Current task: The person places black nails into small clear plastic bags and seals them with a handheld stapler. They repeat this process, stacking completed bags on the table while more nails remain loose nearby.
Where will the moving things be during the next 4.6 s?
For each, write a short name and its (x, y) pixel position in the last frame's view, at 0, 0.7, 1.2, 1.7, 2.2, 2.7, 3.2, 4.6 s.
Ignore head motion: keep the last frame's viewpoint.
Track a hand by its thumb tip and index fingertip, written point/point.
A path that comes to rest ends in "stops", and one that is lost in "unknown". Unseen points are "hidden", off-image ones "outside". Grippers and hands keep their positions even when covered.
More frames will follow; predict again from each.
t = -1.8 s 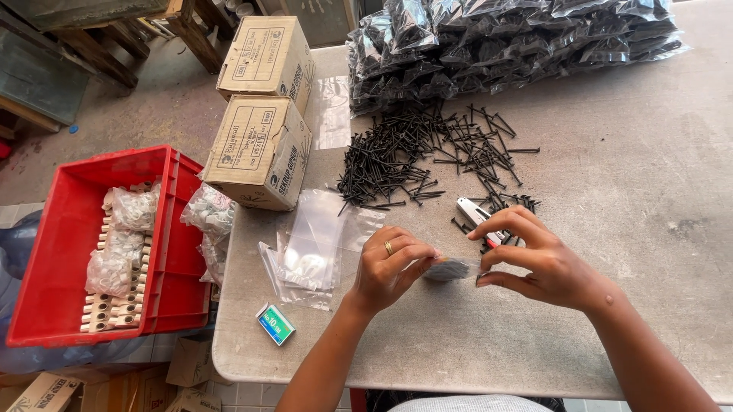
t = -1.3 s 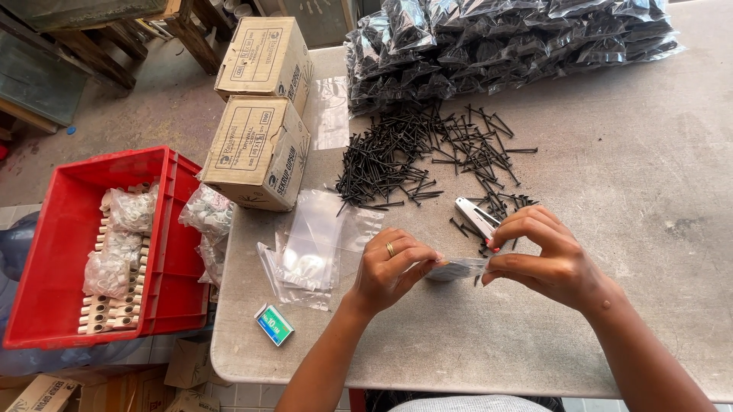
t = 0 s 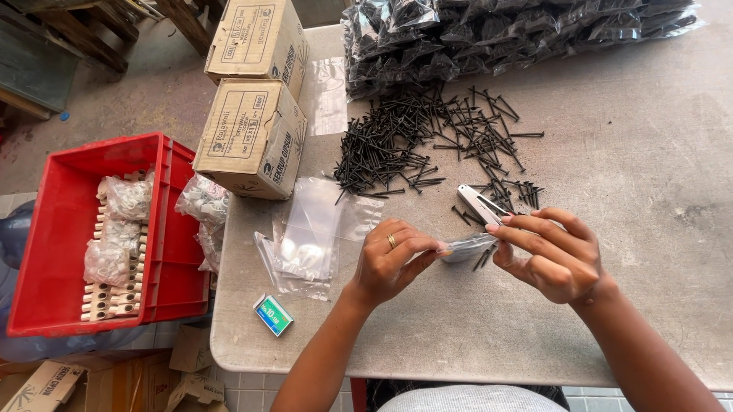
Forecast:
small clear bag filled with black nails: (465, 247) (452, 252) (456, 251) (447, 250) (452, 249) (450, 249) (453, 244) (457, 254)
left hand: (443, 251)/(441, 245) (440, 245)/(431, 242) (440, 248)/(421, 247) (432, 242)/(411, 243) (444, 245)/(432, 237) (441, 239)/(434, 238) (433, 233)/(422, 230) (466, 285)/(435, 229)
right hand: (493, 247)/(529, 267) (490, 261)/(494, 232) (485, 242)/(494, 238) (487, 237)/(494, 242) (482, 240)/(492, 239) (478, 233)/(483, 231) (481, 230)/(482, 229) (447, 263)/(441, 252)

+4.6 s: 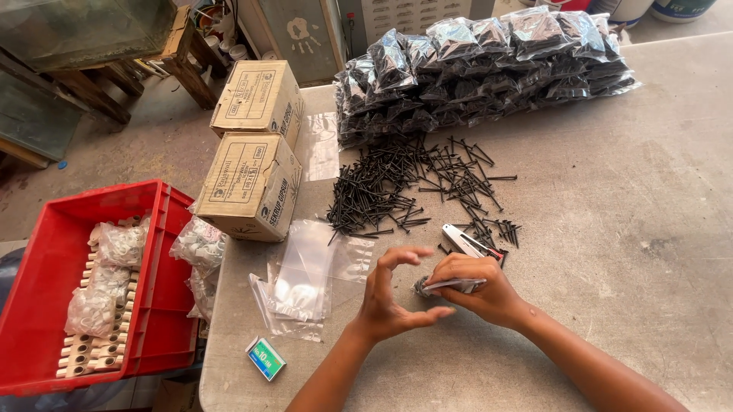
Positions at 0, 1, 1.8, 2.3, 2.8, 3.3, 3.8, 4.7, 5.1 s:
small clear bag filled with black nails: (441, 286) (442, 280) (438, 276) (435, 278) (433, 274) stops
left hand: (449, 314)/(418, 262) (445, 291)/(427, 242) (440, 288)/(440, 271) (431, 268)/(432, 262) (422, 263)/(428, 256) (424, 263)/(417, 250) (422, 264)/(420, 258) (418, 265)/(417, 264) (419, 264)/(417, 253)
right hand: (432, 296)/(426, 285) (450, 304)/(463, 261) (451, 293)/(449, 259) (453, 269)/(458, 262) (458, 259)/(469, 259) (454, 258)/(452, 256) (453, 259)/(454, 251) (458, 257)/(455, 258) (458, 255)/(455, 255)

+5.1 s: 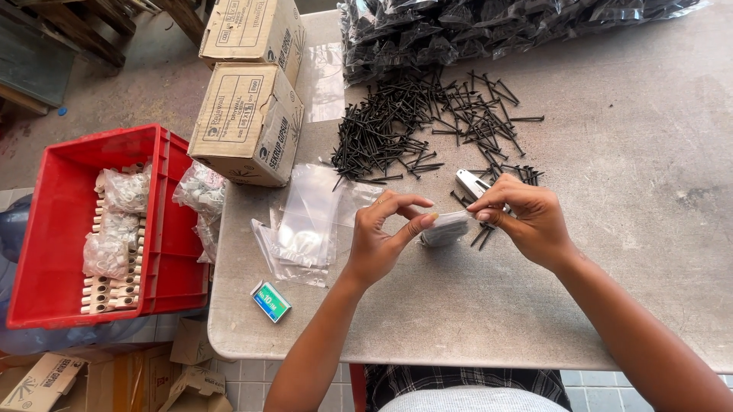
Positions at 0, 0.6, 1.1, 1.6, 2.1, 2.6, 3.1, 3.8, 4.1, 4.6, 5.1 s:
left hand: (431, 219)/(430, 208) (439, 230)/(437, 220) (437, 219)/(425, 202) (433, 217)/(411, 188) (445, 233)/(442, 218) (436, 219)/(429, 208) (432, 216)/(423, 207) (441, 222)/(440, 220) (444, 221)/(441, 223) (434, 218)/(432, 219) (434, 220)/(434, 220)
right hand: (475, 210)/(471, 210) (474, 218)/(477, 214) (477, 213)/(478, 209) (473, 218)/(478, 211) (472, 212)/(474, 213) (471, 211)/(471, 208) (469, 209)/(469, 208) (470, 212)/(475, 210) (462, 225)/(466, 210) (506, 179)/(503, 179) (482, 201)/(492, 186)

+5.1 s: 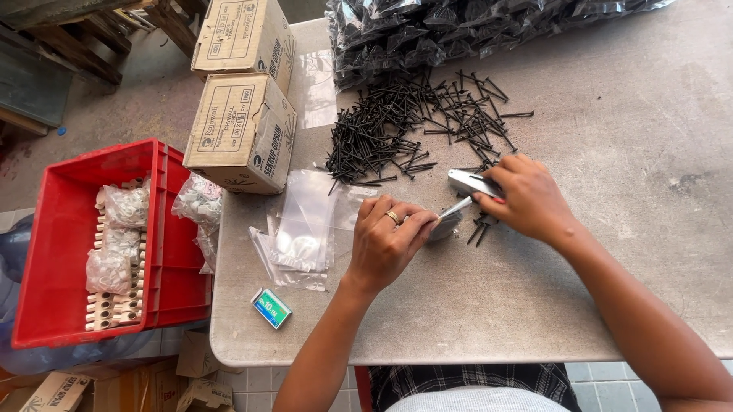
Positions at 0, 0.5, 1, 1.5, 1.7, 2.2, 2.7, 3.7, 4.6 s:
small clear bag filled with black nails: (447, 223) (444, 226) (434, 224) (437, 227) (435, 228) (425, 234) (419, 233) (426, 229) (452, 230)
silver and red handheld stapler: (478, 187) (474, 220) (461, 223) (460, 226) (459, 226) (459, 218) (456, 218) (457, 201) (523, 221)
left hand: (430, 217)/(430, 217) (436, 222)/(435, 224) (434, 223)/(432, 227) (435, 222)/(435, 225) (431, 225)/(431, 215) (449, 248)/(426, 202) (451, 232)/(421, 208) (451, 232)/(423, 203) (452, 237)/(442, 222)
right hand: (477, 197)/(487, 183) (474, 238)/(467, 213) (460, 244)/(460, 219) (453, 242)/(458, 222) (451, 242)/(457, 224) (452, 233)/(460, 214) (450, 230)/(461, 213) (454, 216)/(459, 203) (459, 251)/(453, 224)

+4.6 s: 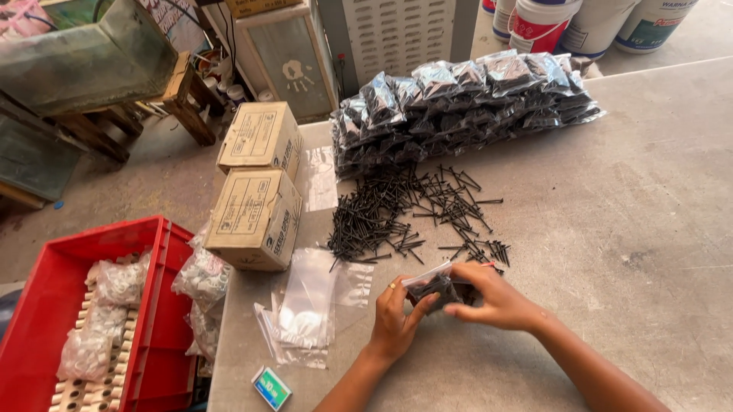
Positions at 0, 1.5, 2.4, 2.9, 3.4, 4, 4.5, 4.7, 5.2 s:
small clear bag filled with black nails: (433, 290) (486, 76) (485, 60) stops
empty clear plastic bag: (308, 295) (308, 295) (308, 295) (308, 295) (389, 251) (395, 316) (399, 261) (390, 257) (393, 267)
left hand: (435, 298)/(426, 285) (440, 317)/(439, 309) (403, 289)/(399, 279) (386, 273)/(373, 258) (383, 271)/(382, 281) (398, 287)/(378, 307) (391, 272)/(382, 254) (367, 260)/(365, 261) (382, 260)/(358, 271)
right hand: (442, 311)/(436, 287) (468, 90)/(475, 74) (381, 262)/(366, 259) (364, 281)/(368, 284) (396, 279)/(399, 243) (393, 323)/(414, 321) (412, 278)/(426, 306) (407, 269)/(405, 271) (398, 271)/(401, 275)

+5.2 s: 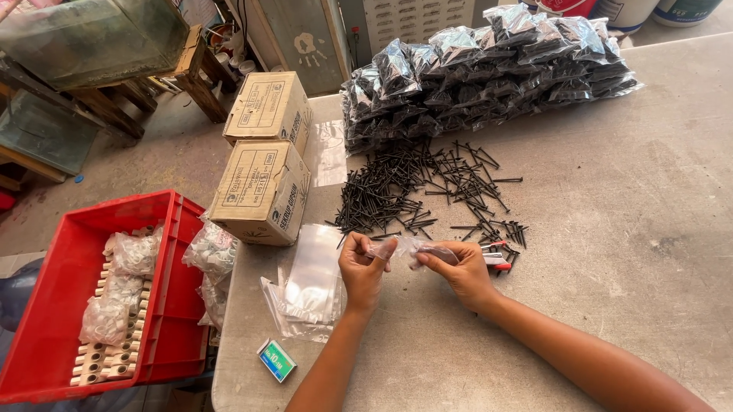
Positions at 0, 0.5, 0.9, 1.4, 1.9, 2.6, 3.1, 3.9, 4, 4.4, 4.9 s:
empty clear plastic bag: (407, 248) (410, 243) (424, 222) (407, 215) (391, 230) (413, 251) (405, 236) (405, 238) (416, 230) (406, 225) (411, 235)
left hand: (395, 241)/(370, 251) (399, 249)/(381, 249) (432, 272)/(415, 250) (407, 258)/(399, 244) (404, 245)/(410, 245) (394, 246)/(404, 259) (411, 260)/(399, 248) (413, 257)/(396, 254) (412, 256)/(392, 259) (408, 253)/(405, 257) (405, 255)/(407, 250)
right hand: (411, 253)/(414, 256) (427, 255)/(448, 236) (417, 273)/(430, 252) (428, 250)/(429, 247) (419, 246)/(419, 246) (440, 242)/(439, 259) (421, 256)/(430, 256) (428, 247)/(448, 264) (441, 245)/(450, 268) (423, 242)/(436, 253) (425, 248)/(431, 265)

